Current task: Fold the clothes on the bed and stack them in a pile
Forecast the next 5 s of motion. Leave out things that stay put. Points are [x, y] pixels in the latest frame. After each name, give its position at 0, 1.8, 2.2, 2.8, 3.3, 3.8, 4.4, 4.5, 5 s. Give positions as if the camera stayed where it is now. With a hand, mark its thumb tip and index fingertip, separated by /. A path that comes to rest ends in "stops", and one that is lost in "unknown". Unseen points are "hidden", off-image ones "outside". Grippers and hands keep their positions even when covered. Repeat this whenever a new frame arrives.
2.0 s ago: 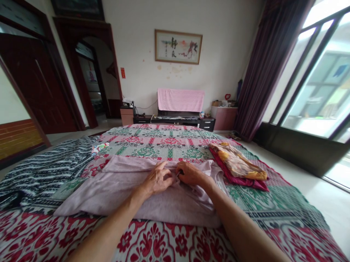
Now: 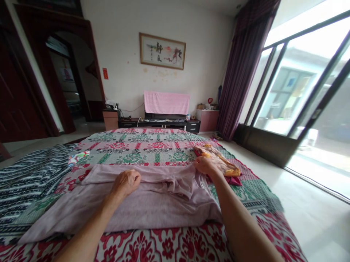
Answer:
left hand: [138, 176]/[138, 182] [154, 175]/[157, 174] [88, 178]/[88, 183] [85, 182]/[86, 179] [81, 185]/[64, 195] [71, 198]/[59, 205] [68, 201]/[58, 208] [63, 206]/[52, 212] [79, 195]/[80, 194]
right hand: [196, 164]/[196, 166] [198, 176]/[192, 179] [156, 172]/[151, 173] [153, 178]/[150, 176] [154, 178]/[150, 176] [131, 173]/[127, 174] [93, 175]/[88, 175] [95, 175]/[91, 174] [120, 161]/[116, 161]

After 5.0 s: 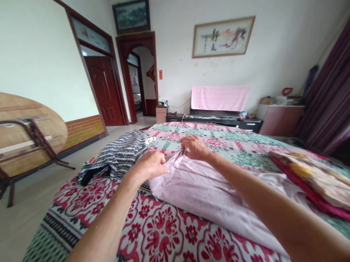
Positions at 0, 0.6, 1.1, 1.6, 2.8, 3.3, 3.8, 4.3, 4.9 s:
pale lilac T-shirt: [216, 196] [235, 202] [224, 199] [220, 195] [212, 191] [229, 196] [227, 199] [228, 193] [227, 191]
left hand: [164, 170]/[163, 170] [195, 192]/[196, 192] [198, 178]/[191, 184] [177, 189]/[168, 192] [186, 164]/[179, 166] [212, 197]/[209, 197] [183, 192]/[181, 190] [182, 200]/[180, 198] [179, 201]/[176, 200]
right hand: [187, 151]/[183, 149] [209, 165]/[206, 166] [216, 161]/[209, 163] [202, 159]/[201, 158] [197, 147]/[191, 145] [219, 160]/[211, 158] [223, 159]/[215, 158] [199, 217]/[197, 206] [195, 204]/[193, 206]

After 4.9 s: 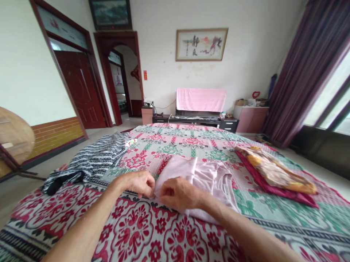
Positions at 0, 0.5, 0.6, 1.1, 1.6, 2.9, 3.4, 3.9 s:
pale lilac T-shirt: [194, 183] [195, 191] [194, 191] [194, 191] [194, 190] [177, 179] [192, 185] [188, 190]
left hand: [151, 197]/[149, 196] [154, 194]/[153, 195] [154, 197]/[153, 197] [158, 188]/[148, 192] [162, 193]/[152, 196] [153, 159]/[147, 161] [183, 206]/[184, 206] [174, 182]/[171, 180]
right hand: [165, 198]/[164, 200] [199, 162]/[198, 162] [197, 161]/[197, 159] [196, 163]/[194, 156] [197, 159]/[192, 155] [187, 143]/[182, 143] [215, 165]/[206, 166] [214, 163]/[214, 167]

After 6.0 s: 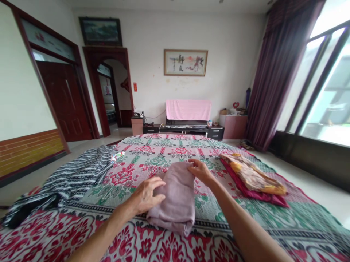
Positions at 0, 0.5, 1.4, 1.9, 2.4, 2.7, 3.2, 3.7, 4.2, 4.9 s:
pale lilac T-shirt: [175, 196] [174, 196] [187, 187] [177, 192] [177, 193] [176, 194] [181, 188] [179, 190] [180, 188] [199, 171]
left hand: [161, 196]/[167, 184] [177, 165]/[175, 165] [174, 179]/[176, 179] [158, 197]/[158, 197] [163, 194]/[155, 198] [162, 197]/[159, 199] [171, 195]/[166, 199] [158, 200]/[167, 185] [158, 204]/[167, 199] [184, 157]/[186, 157]
right hand: [188, 168]/[187, 161] [186, 165]/[183, 157] [197, 154]/[195, 150] unknown

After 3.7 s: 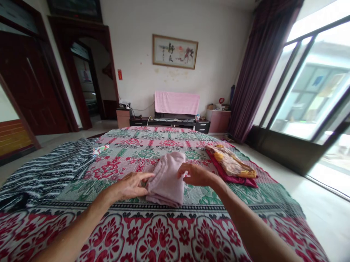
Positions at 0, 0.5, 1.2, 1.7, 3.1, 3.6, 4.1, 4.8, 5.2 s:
pale lilac T-shirt: [167, 179] [168, 177] [183, 160] [206, 128] [237, 151] [215, 167] [195, 190] [183, 170] [183, 170]
left hand: [147, 190]/[156, 176] [146, 194]/[155, 189] [172, 147]/[174, 147] [204, 123]/[204, 121] [225, 151]/[228, 149] [203, 128]/[202, 132] [188, 151]/[187, 154] [172, 170]/[167, 164] [170, 180]/[168, 176]
right hand: [188, 179]/[178, 180] [180, 202]/[174, 197] [205, 145]/[200, 146] [221, 120]/[218, 118] [248, 154]/[243, 151] [237, 134]/[233, 136] [207, 155]/[199, 148] [187, 143]/[186, 139] [178, 173]/[178, 174]

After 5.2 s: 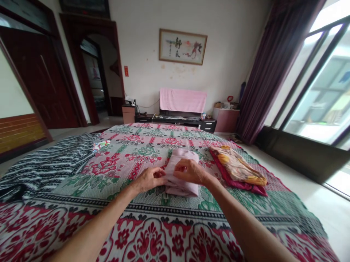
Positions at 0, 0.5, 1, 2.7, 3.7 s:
pale lilac T-shirt: [182, 172] [182, 170] [181, 172] [135, 198] [133, 195]
left hand: [167, 181]/[166, 177] [166, 182]/[165, 181] [197, 201]/[191, 187] [105, 177]/[113, 176] [119, 174]/[115, 174]
right hand: [176, 174]/[176, 176] [175, 186]/[176, 189] [205, 163]/[199, 157] [123, 247]/[125, 240] [130, 261]/[124, 233]

